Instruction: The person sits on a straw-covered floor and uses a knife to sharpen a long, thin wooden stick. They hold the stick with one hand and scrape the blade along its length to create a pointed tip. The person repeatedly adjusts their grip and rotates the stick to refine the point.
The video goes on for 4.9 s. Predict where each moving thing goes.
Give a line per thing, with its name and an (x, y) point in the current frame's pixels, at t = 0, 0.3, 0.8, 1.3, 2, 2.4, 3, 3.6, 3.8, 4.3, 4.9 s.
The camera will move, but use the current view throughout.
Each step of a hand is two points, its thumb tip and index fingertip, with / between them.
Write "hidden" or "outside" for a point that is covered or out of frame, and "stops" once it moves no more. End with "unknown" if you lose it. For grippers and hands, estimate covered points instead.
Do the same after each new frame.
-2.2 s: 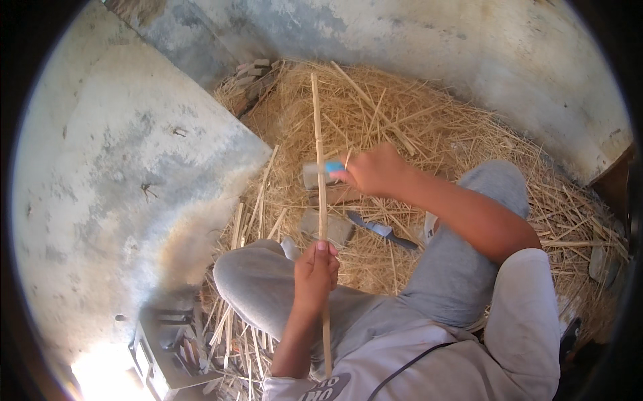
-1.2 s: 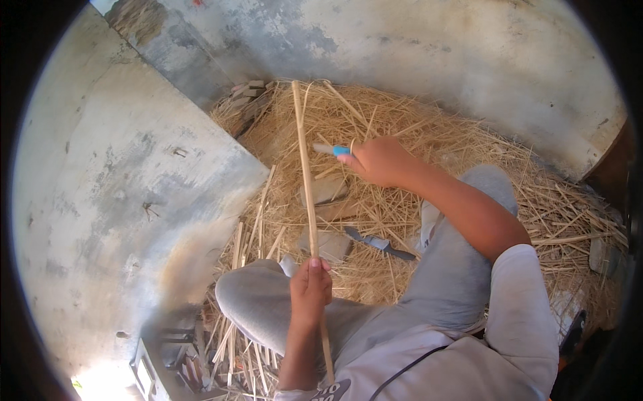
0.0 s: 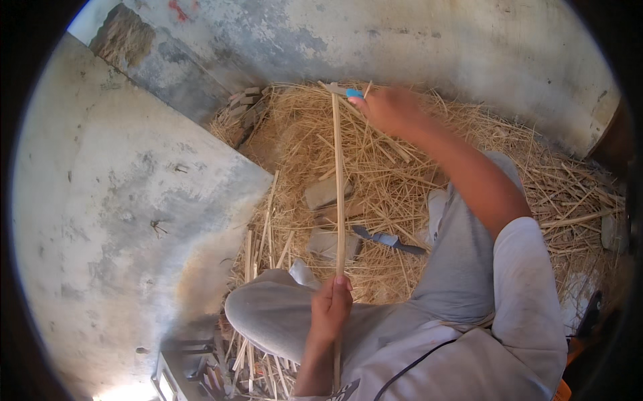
long thin bamboo stick: (341, 233) (327, 242) (342, 251) (328, 242) (349, 239) (322, 243) (325, 240) (313, 235) (300, 232) (252, 253) (236, 280)
small blue-handled knife: (353, 93) (333, 157) (348, 118) (327, 185) (326, 207) (326, 220) (329, 165) (367, 129) (393, 162) (417, 203) (417, 203)
left hand: (340, 278)/(350, 289) (333, 272)/(338, 281) (346, 278)/(345, 285) (334, 269)/(341, 287) (349, 272)/(354, 290) (326, 264)/(335, 278) (327, 267)/(337, 281) (317, 271)/(331, 281) (295, 260)/(309, 270) (263, 262)/(263, 263) (279, 258)/(279, 261)
right hand: (353, 101)/(382, 113) (336, 163)/(368, 166) (349, 124)/(375, 131) (331, 190)/(361, 190) (343, 114)/(371, 135) (332, 226)/(357, 216) (331, 176)/(362, 182) (367, 135)/(388, 150) (398, 169)/(411, 167) (406, 237)/(408, 231) (401, 247)/(407, 246)

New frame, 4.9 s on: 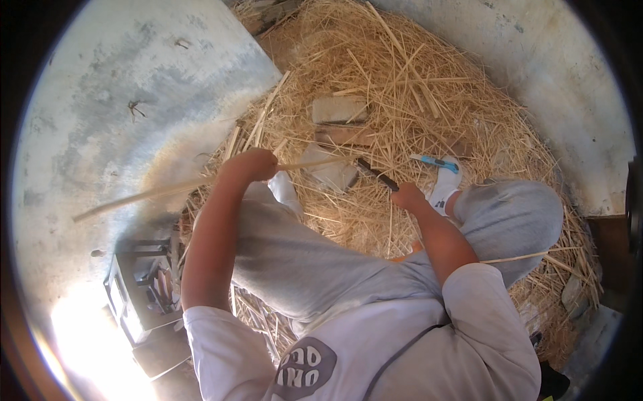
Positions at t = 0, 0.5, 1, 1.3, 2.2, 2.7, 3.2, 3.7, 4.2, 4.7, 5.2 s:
long thin bamboo stick: (213, 180) (193, 173) (191, 166) (193, 153) (188, 130) (187, 154) (193, 122) (191, 133) (190, 135) (193, 145) (192, 160)
large black-handled knife: (382, 177) (385, 179) (385, 180) (368, 169) (357, 191) (348, 177) (346, 173) (349, 182) (352, 183) (346, 178) (341, 174)
left hand: (271, 166)/(268, 169) (247, 170)/(243, 176) (243, 175)/(241, 165) (248, 151)/(246, 148) (249, 135)/(249, 133) (261, 150)/(253, 148) (255, 143)/(253, 142) (248, 144)/(249, 143) (251, 148)/(245, 145) (246, 153)/(239, 148) (245, 162)/(237, 153)
right hand: (397, 196)/(402, 198) (396, 194)/(404, 194) (396, 194)/(403, 196) (370, 178)/(378, 181) (358, 201)/(365, 208) (351, 192)/(358, 200) (350, 188)/(355, 193) (348, 194)/(354, 197) (353, 198)/(358, 202) (347, 191)/(350, 195) (347, 196)/(351, 196)

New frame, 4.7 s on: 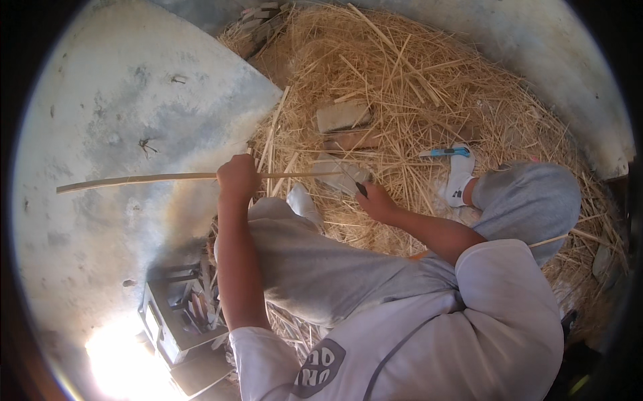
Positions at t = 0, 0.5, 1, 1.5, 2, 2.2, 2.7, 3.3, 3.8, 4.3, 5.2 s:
long thin bamboo stick: (203, 175) (205, 189) (205, 184) (191, 202) hidden hidden hidden hidden hidden hidden hidden
large black-handled knife: (356, 182) (350, 180) (367, 194) (383, 199) (380, 201) (380, 201) (381, 201) (380, 200) (381, 199) stops
left hand: (255, 176)/(248, 172) (256, 184)/(246, 177) (261, 178)/(251, 172) (253, 187)/(244, 184) (238, 195)/(229, 184) (265, 179)/(246, 164) (178, 131)/(258, 85) (178, 124)/(255, 78) (239, 118)/(222, 135) (257, 122)/(234, 116) (315, 164)/(287, 136)
right hand: (359, 196)/(364, 199) (360, 200)/(365, 200) (376, 212)/(382, 211) (400, 220)/(402, 217) (400, 224)/(400, 220) (400, 224)/(400, 218) (401, 224)/(404, 219) (402, 221)/(404, 218) (401, 222)/(404, 218) (411, 153)/(417, 154) (431, 109)/(440, 111)

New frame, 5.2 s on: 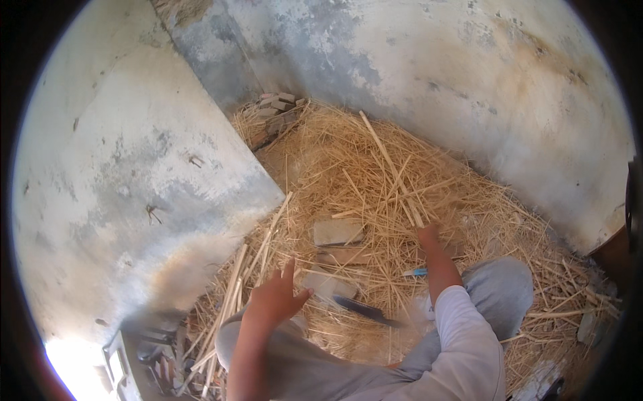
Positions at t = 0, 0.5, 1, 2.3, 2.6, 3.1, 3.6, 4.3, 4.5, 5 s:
split splintered bamboo strip: (394, 170) (395, 153) (398, 140) (366, 171) (337, 165) (327, 164) (318, 184) (311, 200) (288, 205) (303, 208)
left hand: (311, 290)/(288, 259) (327, 286)/(307, 260) (335, 268)/(321, 251) (347, 161)/(334, 153) (340, 181)/(328, 180) (312, 186)/(310, 188) (306, 192)/(306, 190) (263, 209)/(262, 185) (223, 216)/(223, 203) (210, 220)/(211, 211)
right hand: (418, 229)/(426, 229) (428, 187)/(434, 181) (434, 83)/(445, 82) (331, 135)/(337, 127) (323, 138)/(331, 119) (317, 117)/(328, 107) (304, 126)/(309, 113) (308, 143)/(302, 149) (352, 181)/(351, 191) (385, 317)/(387, 313)

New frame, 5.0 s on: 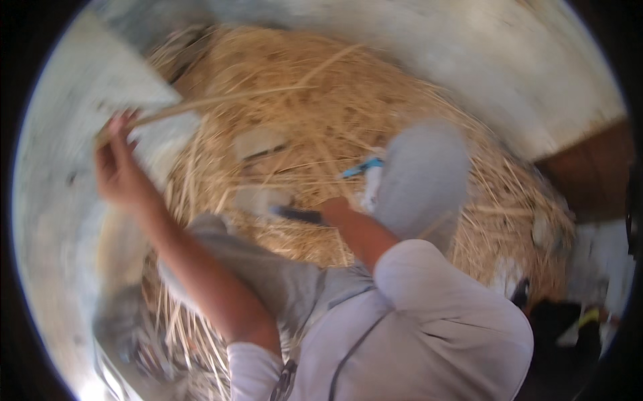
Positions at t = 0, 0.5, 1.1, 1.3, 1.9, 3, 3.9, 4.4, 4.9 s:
large black-handled knife: (306, 216) (306, 211) (299, 205) (295, 202) (230, 166) hidden hidden (55, 239) (138, 151)
split splintered bamboo strip: (221, 99) (264, 92) (228, 102) (228, 97) (228, 89) (234, 87) (234, 86) (206, 108) (233, 111)
left hand: (116, 124)/(119, 117) (132, 113)/(134, 107) (127, 129)/(128, 118) (140, 111)/(142, 104) (141, 112)/(131, 112) (169, 90)/(167, 87) (180, 102)/(165, 109) (163, 125)/(150, 116) (156, 120)/(169, 152)
right hand: (331, 219)/(331, 215) (332, 222)/(333, 216) (323, 218)/(323, 211) (319, 202)/(325, 200) (284, 108)/(295, 116) (292, 68)/(318, 85) (260, 93)/(287, 96) (232, 116)/(253, 107) (228, 124)/(252, 118)

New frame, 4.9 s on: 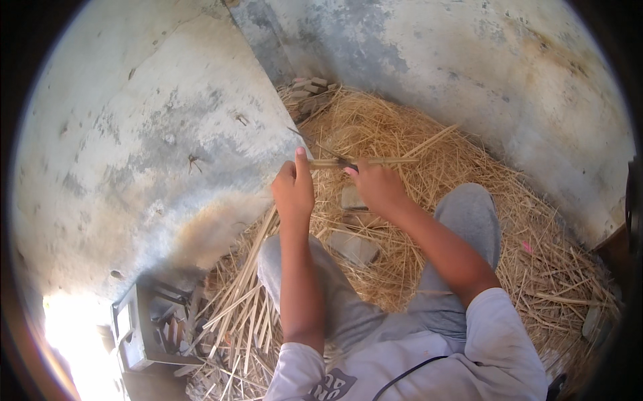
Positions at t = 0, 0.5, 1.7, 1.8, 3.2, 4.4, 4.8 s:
large black-handled knife: (334, 154) (335, 149) (399, 188) (393, 192) (363, 165) (382, 156) (381, 166)
split splintered bamboo strip: (357, 162) (362, 165) (370, 154) (367, 154) (389, 162) (400, 164) (395, 167)
left hand: (304, 149)/(303, 175) (316, 163)/(314, 181) (316, 151)/(316, 168) (315, 149)/(312, 168) (337, 167)/(332, 183) (350, 174)/(347, 188) (344, 178)/(339, 195)
right hand: (348, 172)/(365, 173) (357, 161)/(365, 180) (399, 187)/(401, 198) (395, 192)/(397, 203) (372, 182)/(382, 183) (391, 180)/(396, 183) (401, 186)/(408, 189)

